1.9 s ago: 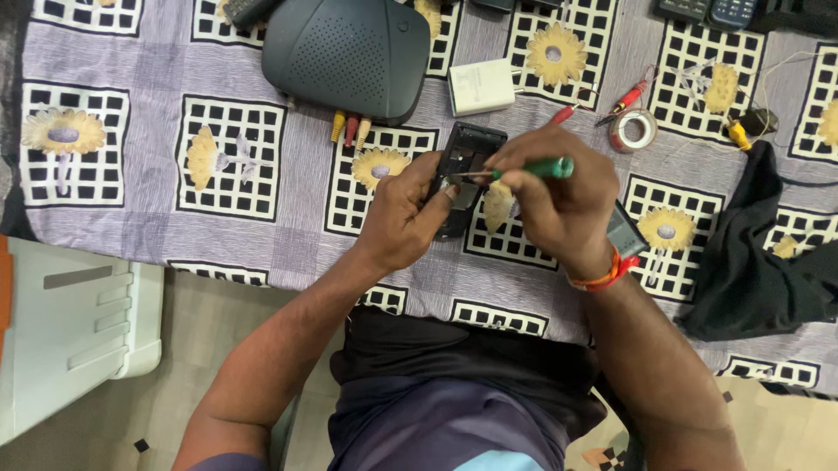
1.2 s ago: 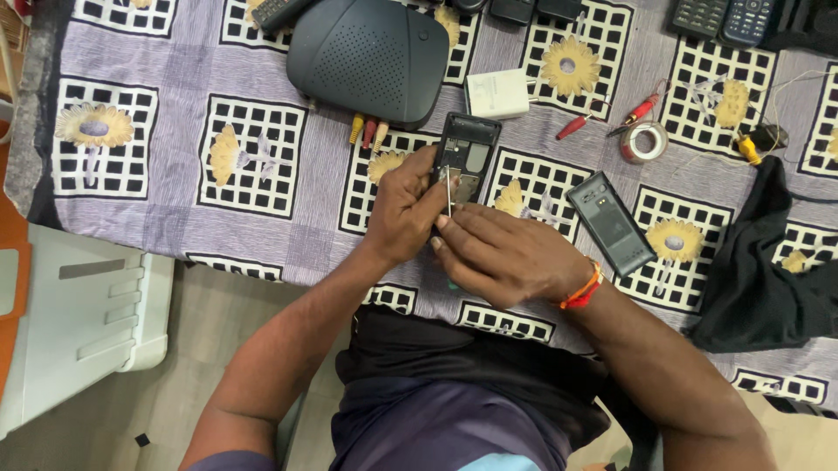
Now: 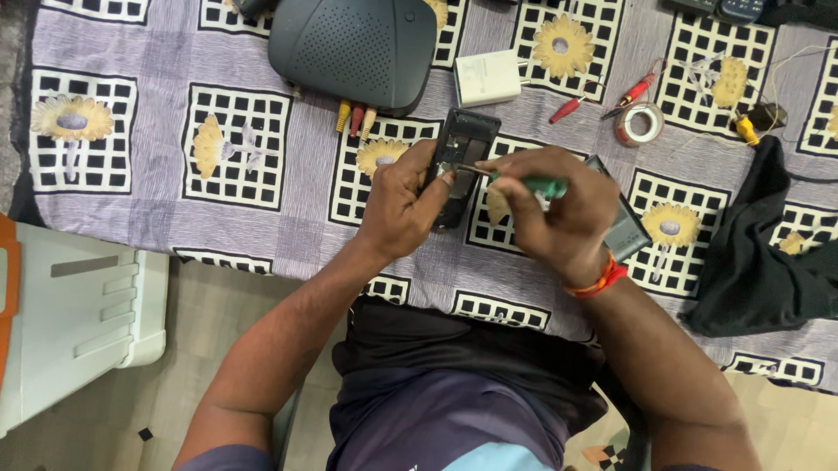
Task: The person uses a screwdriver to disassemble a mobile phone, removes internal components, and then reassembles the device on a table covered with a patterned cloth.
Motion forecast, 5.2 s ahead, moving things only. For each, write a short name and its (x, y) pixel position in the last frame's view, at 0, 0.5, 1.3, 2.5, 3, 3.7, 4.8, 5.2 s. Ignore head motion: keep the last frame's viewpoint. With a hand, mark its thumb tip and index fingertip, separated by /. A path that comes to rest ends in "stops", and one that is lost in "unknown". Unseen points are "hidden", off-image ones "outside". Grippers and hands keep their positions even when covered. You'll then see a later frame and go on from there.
black mobile phone body: (460, 167) (459, 168) (459, 170) (454, 190) (455, 188) (460, 196) (466, 209) (467, 201)
green-handled screwdriver: (508, 178) (519, 153) (506, 177) (500, 184) (500, 186) (503, 190) (465, 159) (518, 197)
left hand: (449, 174)/(458, 162) (446, 174)/(456, 159) (442, 181)/(459, 168) (445, 194)/(465, 184) (444, 192)/(465, 183) (449, 200)/(469, 190) (460, 204)/(460, 200) (451, 206)/(476, 192)
right hand: (501, 175)/(508, 168) (531, 144)/(529, 141) (511, 175)/(509, 170) (513, 189)/(517, 184) (511, 192)/(516, 188) (507, 195)/(519, 185) (442, 176)/(455, 153) (521, 203)/(527, 201)

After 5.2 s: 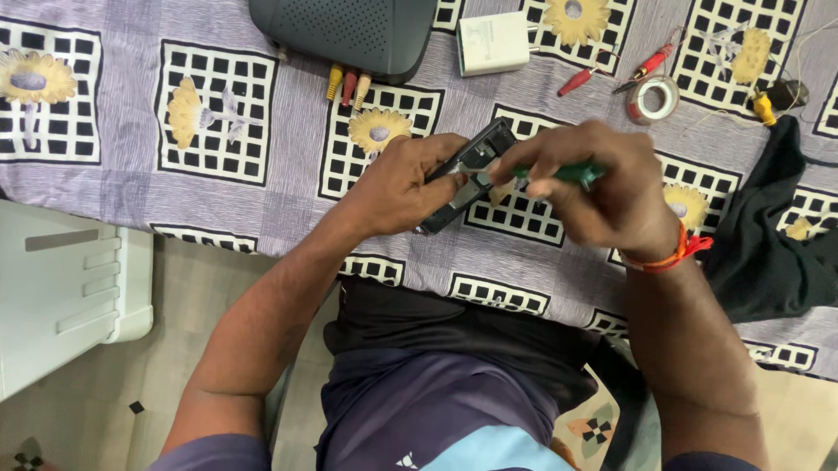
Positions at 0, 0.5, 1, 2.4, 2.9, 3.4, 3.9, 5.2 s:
green-handled screwdriver: (529, 173) (511, 198) (501, 205) (502, 203) (496, 204) (492, 208) (503, 198) (498, 188)
left hand: (449, 180)/(476, 166) (461, 177)/(479, 162) (463, 181)/(480, 159) (465, 170)/(478, 161) (457, 173)/(475, 160) (455, 174)/(471, 163) (457, 176)/(473, 162) (464, 165)/(470, 163)
right hand: (532, 179)/(539, 178) (509, 209)/(518, 202) (480, 224)/(500, 212) (490, 206)/(511, 201) (480, 209)/(505, 202) (475, 229)/(485, 220) (508, 194)/(512, 199) (483, 198)/(500, 178)

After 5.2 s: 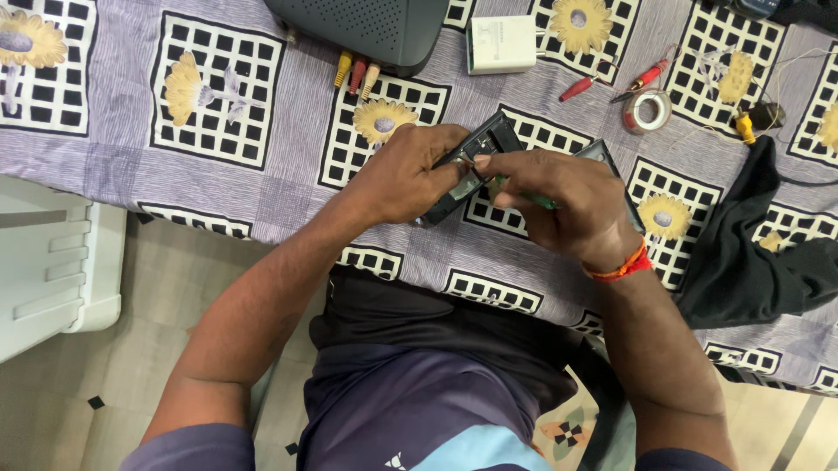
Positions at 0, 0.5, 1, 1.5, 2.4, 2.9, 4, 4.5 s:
black mobile phone body: (470, 167) (471, 170) (469, 174) (487, 172) (488, 137) (479, 120) (446, 110) (430, 110)
green-handled screwdriver: (507, 184) (512, 186) (555, 158) (544, 133) (550, 126) (527, 138) (586, 136) (537, 143)
left hand: (468, 163)/(472, 162) (474, 165)/(471, 163) (464, 172)/(475, 156) (472, 178)/(481, 159) (481, 138)/(452, 112) (487, 122)/(452, 78) (456, 116)/(449, 99) (441, 115)/(435, 84)
right hand: (491, 194)/(511, 174) (510, 188)/(519, 191) (561, 162)/(561, 157) (507, 164)/(517, 118) (505, 141)/(534, 129) (498, 130)/(529, 136) (620, 108)/(581, 123) (537, 157)/(538, 147)

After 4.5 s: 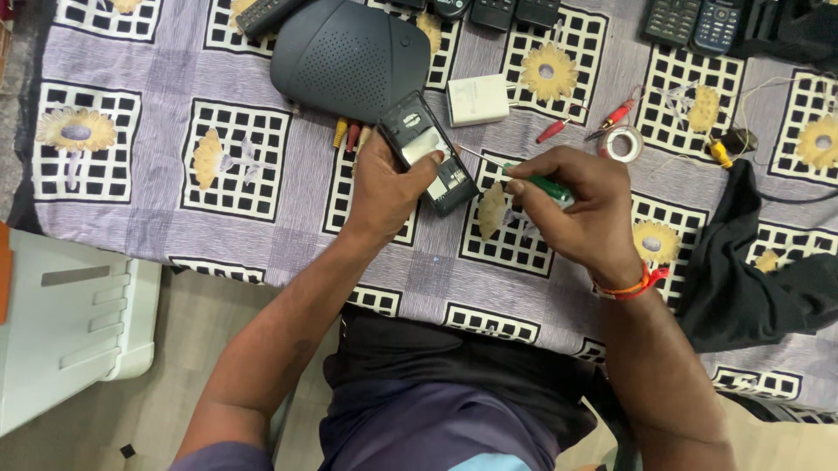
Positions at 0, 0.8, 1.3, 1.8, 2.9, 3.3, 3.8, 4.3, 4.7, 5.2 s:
green-handled screwdriver: (516, 173) (499, 180) (489, 191) (501, 180) (497, 189) (488, 197) (484, 203) (472, 201) (501, 190) (487, 192)
left hand: (436, 156)/(429, 131) (437, 157)/(417, 134) (437, 155)/(415, 119) (439, 165)/(426, 125) (440, 170)/(428, 129) (439, 171)/(431, 130) (438, 171)/(430, 130) (434, 161)/(420, 131) (427, 162)/(410, 126) (434, 165)/(420, 133)
right hand: (517, 185)/(517, 176) (500, 194)/(488, 170) (491, 204)/(482, 175) (521, 210)/(492, 174) (499, 203)/(480, 172) (499, 212)/(477, 176) (483, 205)/(471, 181) (474, 215)/(464, 174) (494, 202)/(485, 173) (487, 204)/(473, 172)

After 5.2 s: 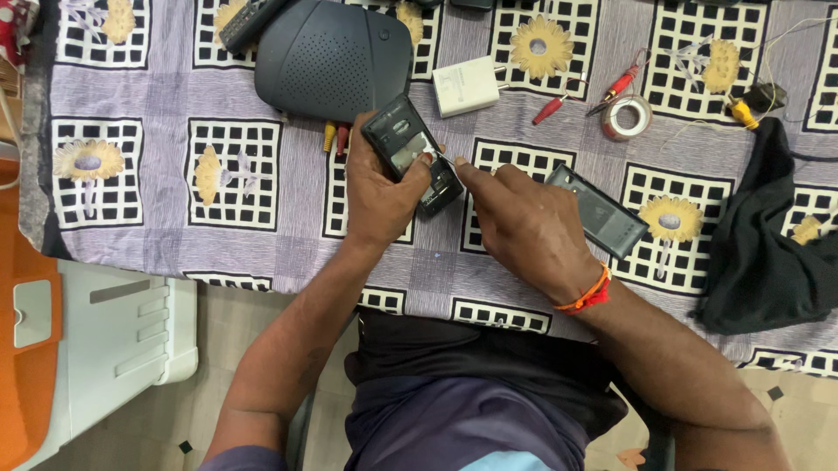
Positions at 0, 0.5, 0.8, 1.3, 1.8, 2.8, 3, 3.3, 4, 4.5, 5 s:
black mobile phone body: (412, 154) (418, 158) (418, 159) (420, 160) (423, 160) (427, 158) (445, 169) (451, 170) (497, 189) (488, 193) (485, 193)
green-handled screwdriver: (478, 183) (474, 190) (480, 183) (477, 191) (479, 187) (512, 149) (502, 156) (500, 159) (543, 165) (530, 157) hidden
left hand: (424, 159)/(404, 127) (430, 163)/(412, 126) (433, 165)/(415, 125) (431, 164)/(415, 125) (436, 165)/(420, 125) (435, 166)/(416, 118) (451, 179)/(437, 135) (459, 176)/(441, 132) (450, 175)/(443, 127) (463, 215)/(459, 151) (458, 222)/(448, 163)
right hand: (480, 196)/(461, 164) (492, 208)/(462, 168) (488, 199)/(462, 167) (495, 205)/(464, 168) (487, 199)/(464, 167) (488, 157)/(493, 151) (469, 173)/(478, 151) (473, 168)/(473, 144) (511, 174)/(505, 154) (505, 165)/(508, 149) (767, 27)/(751, 44)

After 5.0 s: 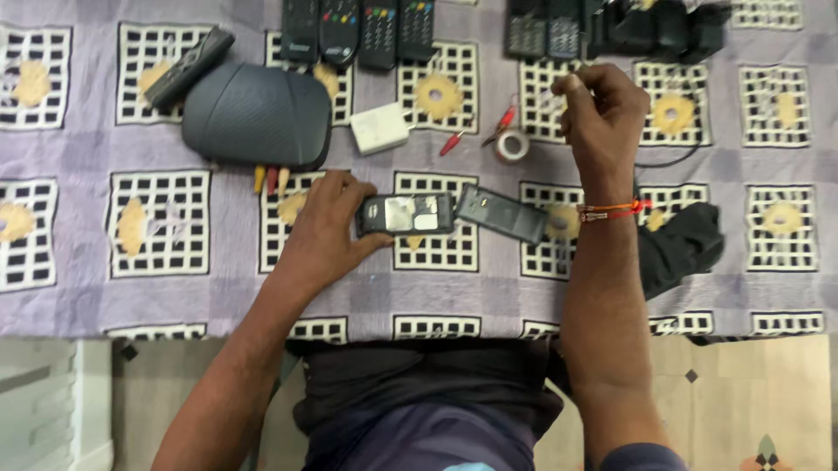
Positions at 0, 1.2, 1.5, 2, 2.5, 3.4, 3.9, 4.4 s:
black mobile phone body: (406, 213) (390, 194) stops
green-handled screwdriver: hidden (486, 184) (470, 217) hidden hidden (489, 223) (489, 223) hidden
dark phone back cover: (501, 213) (486, 215) (464, 241) (400, 209) (387, 224) (336, 214) (341, 182) (397, 193)
left hand: (387, 243)/(372, 192) (375, 210)/(356, 194) (390, 235)/(384, 223) (347, 213)/(355, 205) (350, 215)/(354, 209) (342, 210)/(340, 167) (331, 181)/(317, 163) (373, 261)/(338, 178)
right hand: (569, 78)/(564, 89) (481, 219)/(480, 175) (458, 248)/(453, 219) (471, 195)/(473, 183) (426, 234)/(414, 199) (475, 155)/(475, 128) (392, 238)/(391, 174) (437, 215)/(415, 162)

